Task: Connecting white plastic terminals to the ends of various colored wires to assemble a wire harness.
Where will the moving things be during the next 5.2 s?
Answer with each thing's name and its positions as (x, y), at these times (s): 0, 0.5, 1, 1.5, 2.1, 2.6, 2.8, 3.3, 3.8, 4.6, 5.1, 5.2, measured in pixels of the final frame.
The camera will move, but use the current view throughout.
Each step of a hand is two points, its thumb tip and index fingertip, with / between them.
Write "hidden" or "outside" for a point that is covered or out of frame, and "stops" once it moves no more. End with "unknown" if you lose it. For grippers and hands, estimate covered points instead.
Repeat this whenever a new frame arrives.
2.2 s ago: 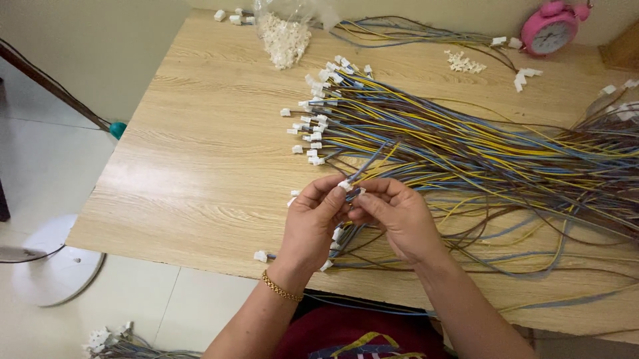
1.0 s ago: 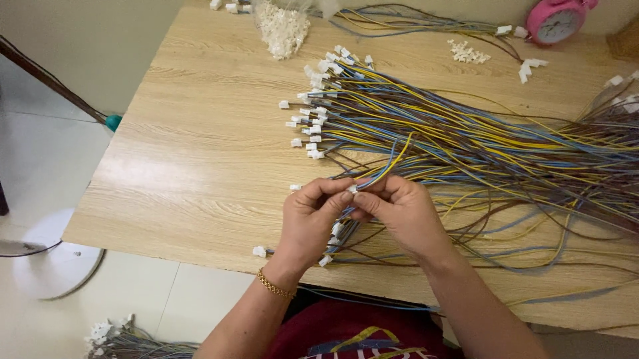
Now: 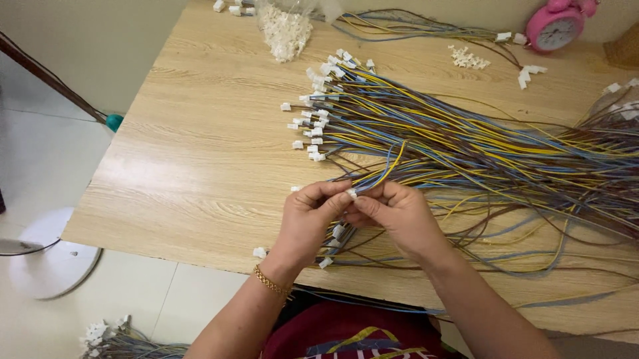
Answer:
wire harness with white connector: (372, 183) (371, 182) (332, 191) hidden hidden hidden hidden hidden hidden hidden hidden hidden
wire harness with white connector: hidden hidden hidden hidden (309, 163) (317, 165) (319, 169) (319, 164) (334, 140) (346, 169) (354, 171) (355, 172)
small white plastic clip: hidden hidden hidden hidden hidden hidden hidden (462, 75) (384, 160) (348, 190) (345, 184) (345, 185)
left hand: (346, 196)/(350, 185) (345, 195)/(350, 188) (312, 201)/(316, 187) (309, 92)/(309, 85) (292, 174)/(292, 165) (302, 178)/(303, 167) (303, 182)/(304, 170) (304, 172)/(306, 163) (308, 148)/(319, 142) (327, 175)/(331, 168) (333, 184)/(340, 178) (333, 185)/(342, 178)
right hand: (363, 198)/(355, 198) (359, 199)/(352, 197) (359, 191)/(359, 184) (457, 101)/(460, 98) (473, 67)/(484, 64) (485, 66)/(486, 68) (490, 67)/(489, 66) (460, 81)/(465, 79) (399, 148)/(394, 143) (355, 196)/(349, 186) (358, 185)/(353, 181) (358, 185)/(354, 184)

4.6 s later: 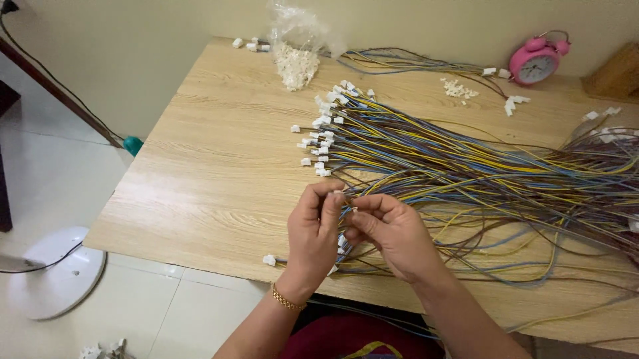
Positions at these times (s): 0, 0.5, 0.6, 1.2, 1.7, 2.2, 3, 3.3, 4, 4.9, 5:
wire harness with white connector: (354, 189) (361, 192) (362, 193) (369, 200) (368, 199) (370, 202) (340, 190) (328, 200) (339, 169) (347, 186) (347, 187)
small white plastic clip: hidden hidden hidden hidden hidden hidden hidden (464, 106) (446, 116) (337, 196) (337, 196)
left hand: (337, 195)/(340, 188) (342, 203)/(349, 197) (342, 204)/(350, 198) (344, 206)/(348, 203) (341, 204)/(347, 201) (345, 207)/(350, 204) (317, 194)/(323, 193) (303, 200)/(309, 200) (313, 172)/(320, 173) (321, 191)/(326, 188) (322, 192)/(326, 188)
right hand: (361, 215)/(356, 205) (364, 205)/(359, 201) (364, 205)/(360, 204) (360, 210)/(357, 203) (360, 211)/(354, 204) (363, 211)/(357, 206) (433, 152)/(427, 156) (468, 109)/(471, 111) (446, 121)/(443, 117) (342, 199)/(337, 196) (342, 199)/(337, 196)

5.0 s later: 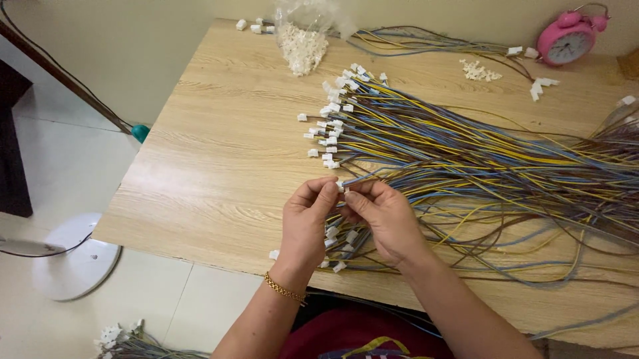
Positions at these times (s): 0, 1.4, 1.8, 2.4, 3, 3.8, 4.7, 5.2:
wire harness with white connector: (357, 181) (361, 186) (360, 193) hidden hidden hidden hidden hidden
small white plastic clip: hidden hidden hidden hidden hidden hidden (475, 100) (418, 145)
left hand: (330, 186)/(335, 182) (336, 192)/(340, 189) (337, 200)/(340, 197) (336, 214)/(334, 211) (346, 124)/(339, 106) (347, 178)/(344, 166) (346, 187)/(345, 180) (343, 164)/(348, 160)
right hand: (351, 193)/(346, 190) (354, 197)/(347, 197) (349, 204)/(343, 205) (376, 192)/(374, 186) (426, 139)/(427, 136) (476, 86)/(483, 82) (477, 101)/(486, 100) (425, 139)/(419, 135)

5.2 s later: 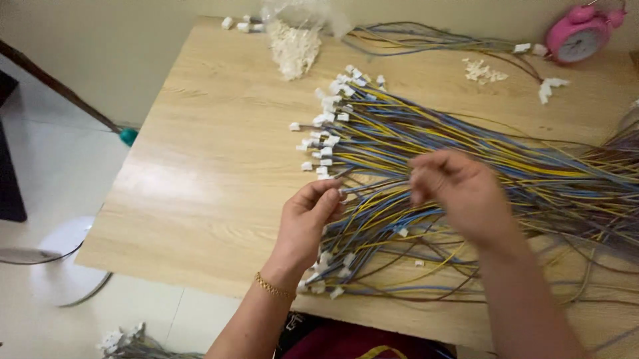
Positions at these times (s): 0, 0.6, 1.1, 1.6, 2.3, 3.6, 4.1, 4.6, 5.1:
wire harness with white connector: (359, 187) (358, 205) (357, 216) (372, 201) (378, 207) (357, 203) (338, 206) (340, 203) (352, 188)
small white plastic clip: (413, 175) (357, 223) (363, 236) (365, 216) (358, 213) hidden hidden hidden hidden
small white plastic clip: hidden hidden hidden hidden hidden hidden hidden (478, 87) (367, 217)
left hand: (334, 192)/(340, 186) (334, 200)/(339, 206) (345, 203)/(344, 205) (347, 207)/(354, 214) (347, 208)/(351, 213) (326, 203)/(336, 204) (307, 207)/(314, 207) (310, 200)/(319, 201) (322, 188)/(330, 191)
right hand: (422, 170)/(415, 164) (362, 230)/(357, 217) (361, 247)/(361, 231) (368, 221)/(364, 212) (363, 219)/(359, 210) (443, 181)/(436, 172) (509, 100)/(516, 94) (477, 87)/(484, 94) (378, 220)/(372, 209)

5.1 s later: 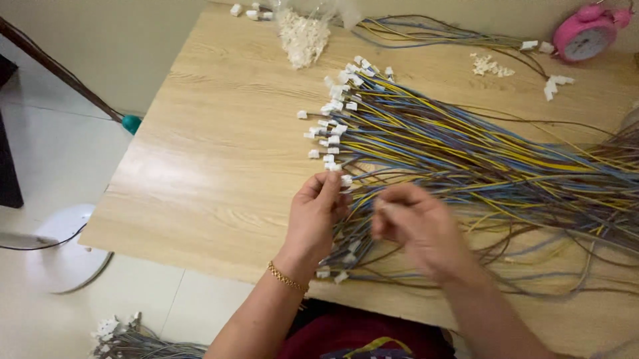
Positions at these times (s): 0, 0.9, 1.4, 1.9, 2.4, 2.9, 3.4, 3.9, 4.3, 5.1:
wire harness with white connector: (363, 176) (378, 192) (377, 194) (379, 191) (377, 194) (352, 219) hidden hidden hidden hidden
wire harness with white connector: hidden hidden hidden hidden hidden hidden hidden (351, 146) (368, 153) (361, 173)
small white plastic clip: (379, 203) (364, 200) (364, 202) (363, 199) (360, 203) hidden hidden hidden hidden hidden
left hand: (333, 175)/(340, 179) (349, 194)/(354, 197) (347, 193)/(354, 197) (350, 195)/(354, 198) (345, 196)/(352, 198) (332, 222)/(333, 223) (332, 148)/(331, 133) (339, 146)/(334, 138) (353, 154)/(350, 147) (338, 176)/(341, 172)
right hand: (391, 206)/(384, 196) (371, 201)/(365, 199) (372, 205)/(365, 202) (371, 203)/(364, 198) (370, 206)/(362, 202) (377, 223)/(373, 223) (394, 198)/(395, 189) (484, 86)/(488, 82) (466, 81)/(474, 83) (466, 71)/(468, 71)

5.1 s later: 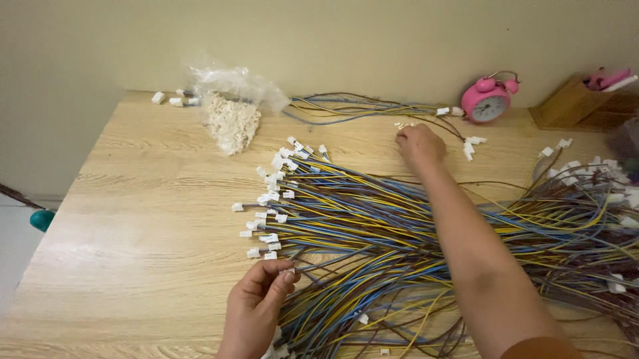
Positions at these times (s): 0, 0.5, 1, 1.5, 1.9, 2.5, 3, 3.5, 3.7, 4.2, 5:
wire harness with white connector: (312, 266) (309, 249) (318, 274) (326, 284) (330, 286) (341, 280) (344, 284) (340, 286) (342, 287) (315, 262) (307, 261)
small white plastic clip: hidden (384, 144) (327, 280) (332, 302) (333, 297) (324, 285) (326, 292) (322, 294) (326, 296) hidden hidden
left hand: (288, 275)/(291, 267) (288, 253)/(293, 249) (292, 270)/(300, 266) (309, 278)/(312, 279) (310, 281)/(315, 280) (315, 292)/(321, 289) (319, 296)/(323, 295) (312, 296)/(313, 296) (318, 299)/(316, 298) (289, 267)/(292, 270) (280, 262)/(283, 266)
right hand: (397, 140)/(399, 138) (387, 148)/(386, 148) (335, 281)/(329, 276) (338, 305)/(331, 294) (335, 307)/(332, 292) (332, 288)/(329, 283) (332, 294)/(329, 284) (334, 297)/(330, 288) (332, 299)/(331, 293) (368, 229)/(363, 232) (403, 147)/(412, 154)

